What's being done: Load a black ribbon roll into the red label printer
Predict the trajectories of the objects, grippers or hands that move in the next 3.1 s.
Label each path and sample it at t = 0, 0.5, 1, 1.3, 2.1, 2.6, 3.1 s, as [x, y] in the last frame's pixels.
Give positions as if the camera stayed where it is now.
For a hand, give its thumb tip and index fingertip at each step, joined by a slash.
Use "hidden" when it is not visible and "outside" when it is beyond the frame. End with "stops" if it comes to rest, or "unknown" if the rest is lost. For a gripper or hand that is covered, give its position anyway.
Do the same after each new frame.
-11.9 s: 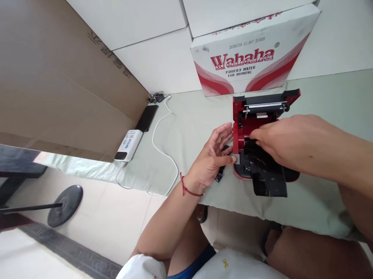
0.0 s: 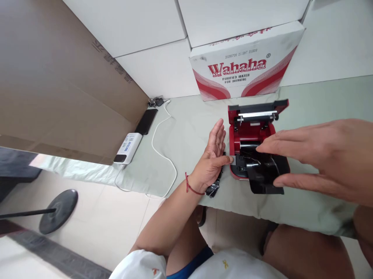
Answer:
wide black ribbon roll: [263, 167] [261, 164] [262, 164] [263, 165] [264, 161] [272, 169] [294, 189]
narrow crinkled black ribbon roll: [214, 184] [214, 184] [214, 172] [214, 173] [217, 158] [207, 130] [239, 161]
left hand: [233, 163]/[221, 119] [236, 159]/[227, 131] [214, 153]/[217, 147] [211, 162]/[221, 154] [208, 147]/[212, 142] [195, 122]/[189, 126] [216, 128]/[223, 133]
right hand: [269, 171]/[258, 156] [257, 144]/[258, 147] [258, 146]/[256, 145] [259, 147]/[257, 147] [261, 146]/[255, 144] unknown

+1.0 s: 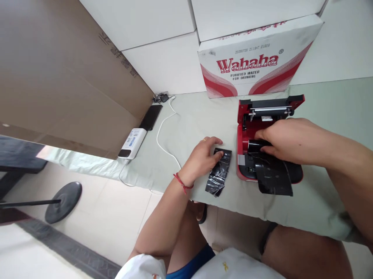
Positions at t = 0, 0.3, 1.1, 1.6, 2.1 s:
wide black ribbon roll: [270, 164] [271, 165] [272, 161] [283, 169] [317, 193]
narrow crinkled black ribbon roll: [219, 170] [219, 172] [223, 156] [216, 127] [252, 160]
left hand: [219, 151]/[223, 145] [216, 160]/[227, 153] [214, 145]/[218, 140] [203, 119]/[196, 122] [230, 125]/[233, 131]

